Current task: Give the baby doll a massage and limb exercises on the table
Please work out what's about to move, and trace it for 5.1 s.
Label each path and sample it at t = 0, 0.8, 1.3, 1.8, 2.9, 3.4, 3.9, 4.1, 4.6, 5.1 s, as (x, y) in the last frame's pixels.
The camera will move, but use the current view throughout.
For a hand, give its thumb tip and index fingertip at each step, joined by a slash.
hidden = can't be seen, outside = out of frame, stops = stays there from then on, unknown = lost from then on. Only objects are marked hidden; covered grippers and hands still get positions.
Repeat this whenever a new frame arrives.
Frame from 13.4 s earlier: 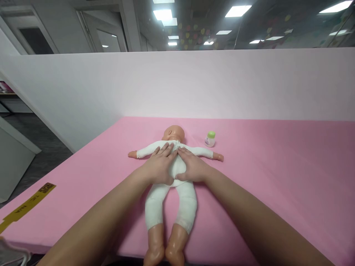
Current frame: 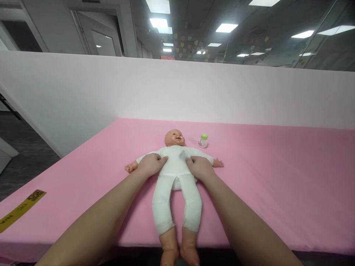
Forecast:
left hand: (167, 157)/(159, 166) (174, 132)/(173, 130) (176, 135)/(172, 131) stops

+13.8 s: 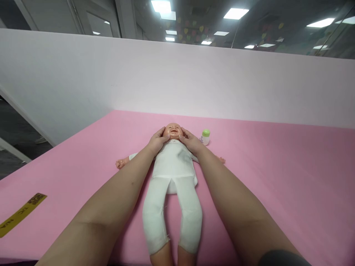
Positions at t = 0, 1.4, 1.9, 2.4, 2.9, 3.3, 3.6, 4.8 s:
left hand: (171, 134)/(169, 127) (167, 129)/(167, 127) (169, 127)/(168, 122) (199, 123)/(196, 128) (202, 125)/(201, 130) (178, 130)/(184, 135) (150, 136)/(167, 141) (149, 138)/(169, 140)
right hand: (178, 136)/(179, 127) (181, 132)/(180, 128) (195, 129)/(194, 126) (205, 139)/(203, 129) (203, 140)/(204, 129) (203, 136)/(204, 126) (144, 171)/(147, 143) (139, 196)/(146, 156)

